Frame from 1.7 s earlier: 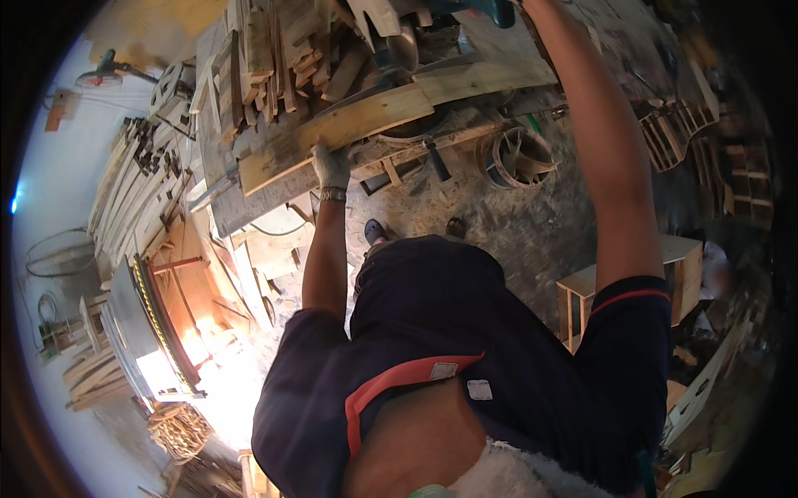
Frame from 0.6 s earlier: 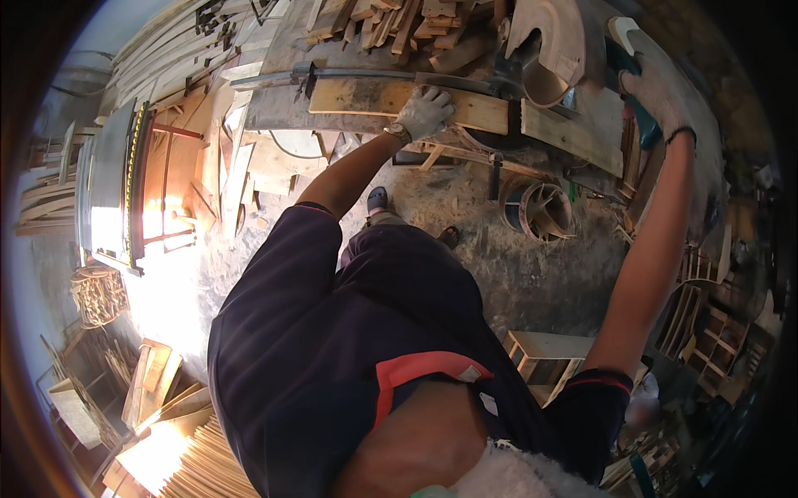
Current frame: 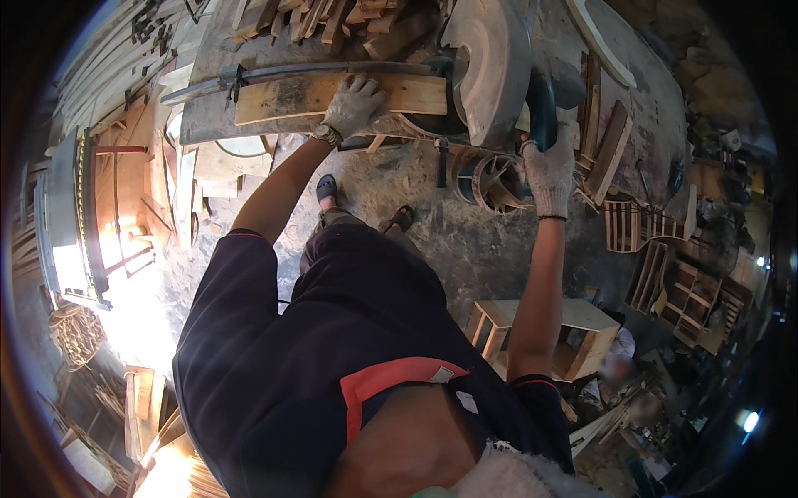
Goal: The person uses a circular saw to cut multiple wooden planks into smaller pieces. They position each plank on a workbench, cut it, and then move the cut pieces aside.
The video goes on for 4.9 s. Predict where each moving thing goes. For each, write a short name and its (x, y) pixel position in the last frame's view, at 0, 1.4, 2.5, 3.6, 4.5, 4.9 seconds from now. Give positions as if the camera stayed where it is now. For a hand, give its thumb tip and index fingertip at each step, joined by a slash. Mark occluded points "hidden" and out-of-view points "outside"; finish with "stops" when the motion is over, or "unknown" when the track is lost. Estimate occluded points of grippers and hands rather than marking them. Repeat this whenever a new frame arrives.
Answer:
miter saw with teal handle: (505, 75) (520, 13) (520, 13) (533, 12) (530, 20) (522, 22)
short yellowish wooden plank: (342, 96) (357, 120) (601, 276) hidden hidden hidden
pale wooden plank: (528, 116) (528, 116) (507, 110) (341, 93) outside outside
left hand: (381, 112)/(383, 93) (357, 140)/(374, 119) (428, 90)/(429, 92) (272, 97)/(281, 90) outside outside
right hand: (528, 142)/(540, 133) (546, 120)/(532, 127) (586, 307)/(591, 312) (597, 42)/(606, 28) (600, 50)/(617, 47) (596, 48)/(620, 52)

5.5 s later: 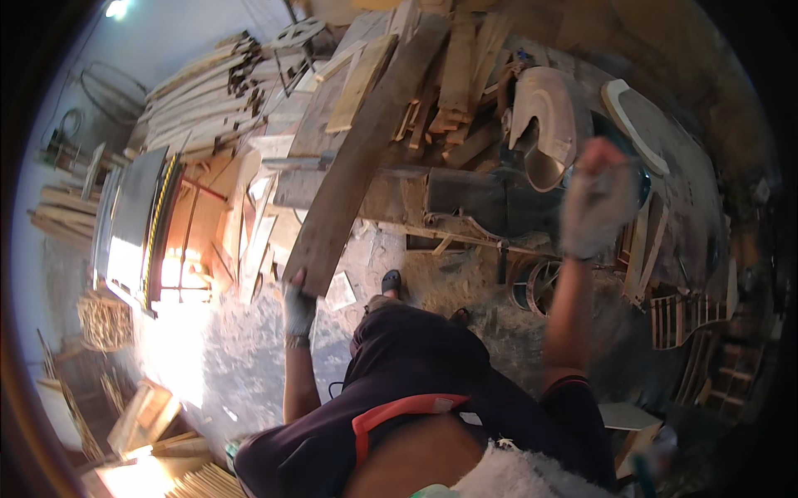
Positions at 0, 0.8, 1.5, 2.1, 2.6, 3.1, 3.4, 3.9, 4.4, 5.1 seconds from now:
miter saw with teal handle: (564, 124) (564, 124) (564, 124) (564, 124) (569, 121) (558, 171) (546, 193) (533, 196) (542, 171) (557, 143)
long dark wooden plank: (362, 149) (398, 184) (516, 234) (511, 203) (462, 200) (494, 200) (502, 200) (507, 196) (505, 211) (587, 220)
left hand: (300, 271)/(303, 259) (323, 360)/(285, 348) (416, 246)/(412, 206) (431, 210)/(424, 164) (412, 212)/(408, 165) (446, 214)/(450, 164) (443, 215)/(448, 165) (439, 219)/(443, 167) (424, 224)/(435, 182) (373, 184)/(384, 178)
right hand: (577, 149)/(587, 141) (352, 258)/(356, 259) (563, 245)/(555, 238) (677, 196)/(675, 179) (616, 135)/(613, 125) (583, 221)/(591, 209) (557, 252)/(571, 241) (540, 262)/(557, 249) (560, 231)/(573, 225) (591, 143)/(603, 141)

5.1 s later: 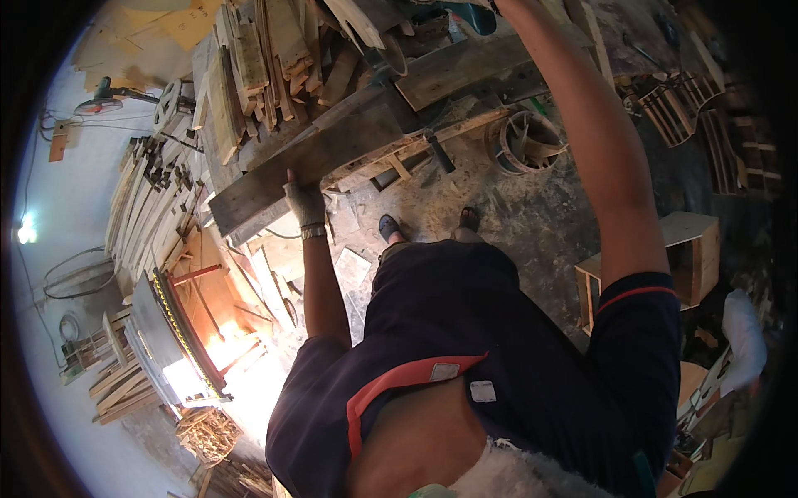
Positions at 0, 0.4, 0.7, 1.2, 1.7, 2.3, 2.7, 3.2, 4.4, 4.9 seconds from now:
miter saw with teal handle: (393, 15) (392, 15) (396, 17) (406, 25) (429, 55) (394, 19) outside outside outside outside
long dark wooden plank: (480, 62) (480, 62) (480, 62) (480, 62) (480, 62) (480, 62) (480, 62) (480, 62) (420, 110) (360, 129)
short dark wooden plank: (312, 156) (340, 137) (343, 140) (331, 145) (334, 149) (332, 144) (336, 142) (497, 232) hidden hidden
left hand: (285, 173)/(293, 160) (331, 140)/(348, 140) (377, 139)/(361, 126) (375, 138)/(363, 118) (377, 140)/(364, 119) (353, 158)/(341, 129) (352, 155)/(344, 138) (461, 198)/(449, 187) (383, 158)/(361, 137) (327, 172)/(305, 149)
right hand: outside outside outside (453, 25)/(461, 13) (484, 116)/(490, 86) (438, 28)/(459, 15) (479, 47)/(475, 57) (549, 233)/(549, 231) (634, 40)/(626, 38) outside

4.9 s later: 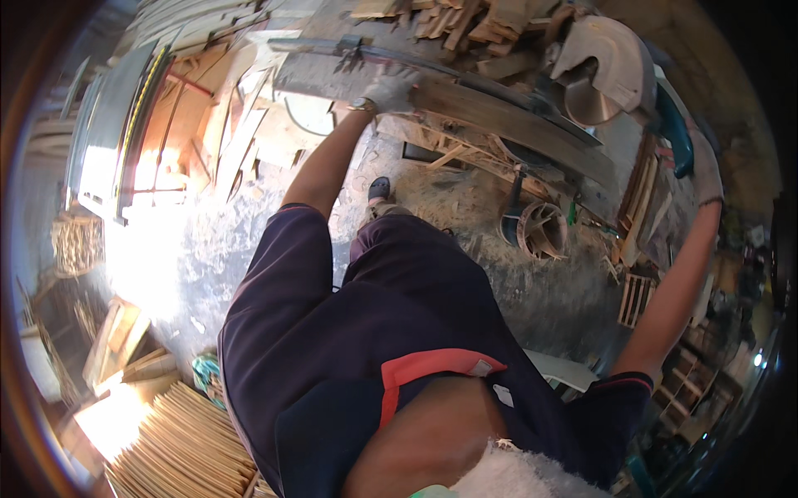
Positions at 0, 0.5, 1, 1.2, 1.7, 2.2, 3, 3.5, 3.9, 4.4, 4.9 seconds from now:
miter saw with teal handle: (620, 75) (623, 91) (603, 115) (596, 123) (598, 120) (606, 104) (600, 104) (598, 101) (598, 92) (609, 93) (597, 114)
long dark wooden plank: (501, 118) (507, 119) (490, 112) (488, 109) (491, 111) (489, 124) (398, 125) (430, 155) (502, 118) (481, 104) (492, 109)
left hand: (414, 110)/(418, 76) (446, 119)/(452, 85) (406, 112)/(412, 67) (457, 127)/(469, 70) (462, 128)/(476, 75) (490, 149)/(511, 112) (349, 160)/(347, 123) (375, 181)/(381, 146) (471, 129)/(477, 76) (453, 125)/(457, 66) (466, 128)/(481, 77)
right hand: (690, 122)/(678, 118) (660, 118)/(661, 121) (627, 156)/(633, 144) (610, 169)/(618, 160) (617, 159)/(619, 156) (638, 132)/(649, 133) (642, 134)/(649, 133) (637, 130)/(650, 129) (636, 130)/(642, 133) (645, 129)/(644, 128) (620, 166)/(624, 156)

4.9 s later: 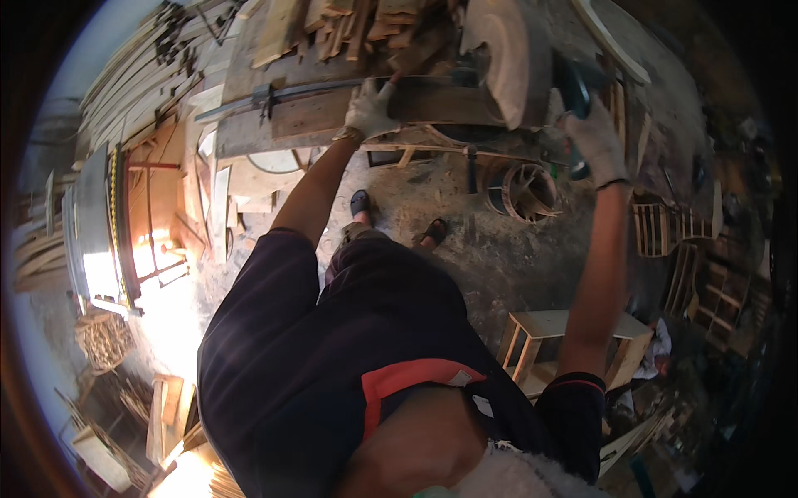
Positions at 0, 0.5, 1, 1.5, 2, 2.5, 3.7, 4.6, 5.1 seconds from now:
miter saw with teal handle: (526, 65) (501, 87) (490, 84) (506, 67) (532, 19) stops
long dark wooden plank: (418, 102) (408, 104) (387, 105) (385, 100) (426, 199) (494, 283) hidden hidden hidden
small wooden offcut block: hidden hidden hidden hidden (514, 113) (510, 109) (322, 319) hidden hidden
left hand: (404, 128)/(399, 72) (386, 128)/(387, 74) (380, 128)/(377, 74) (376, 129)/(371, 74) (415, 225)/(420, 179) (481, 128)/(465, 93) (328, 333)/(316, 323) (345, 96)/(334, 86) (419, 9)/(395, 6)
right hand: (566, 114)/(570, 100) (519, 158)/(537, 142) (496, 166)/(517, 138) (526, 128)/(541, 118) (542, 166)/(542, 162) (507, 335)/(499, 330) (458, 185)/(459, 187) (507, 264)/(501, 266) (467, 290)/(465, 292)

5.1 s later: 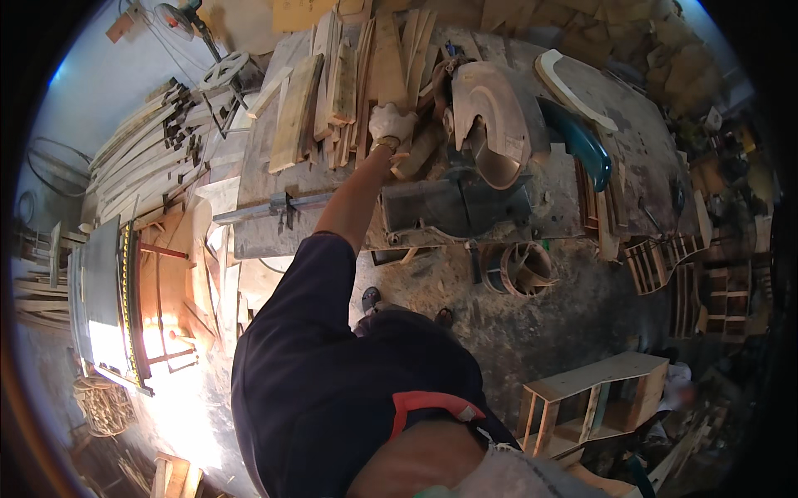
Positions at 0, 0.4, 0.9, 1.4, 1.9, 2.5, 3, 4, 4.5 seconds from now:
miter saw with teal handle: (514, 118) (514, 118) (514, 118) (514, 118) (514, 118) (514, 118) (514, 118) (511, 173) (485, 185)
long golden-brown wooden plank: (389, 62) (344, 123) (339, 273) (308, 251) (450, 283) (454, 214) (435, 201) (443, 204) (450, 201)
left hand: (412, 113)/(389, 111) (312, 207)/(331, 196) (313, 442)/(330, 428) (333, 389)/(296, 400) (350, 318)/(330, 291) (402, 231)/(377, 196) (387, 219)/(361, 192) (409, 219)/(393, 178) (399, 223)/(385, 180)
right hand: (480, 370)/(478, 372) (469, 335)/(473, 329) (347, 231)/(343, 241) (306, 299)/(305, 301) (487, 272)/(478, 270) (548, 304)/(538, 295) (633, 232)/(643, 212) (538, 222)/(546, 211) (508, 253)/(523, 229)

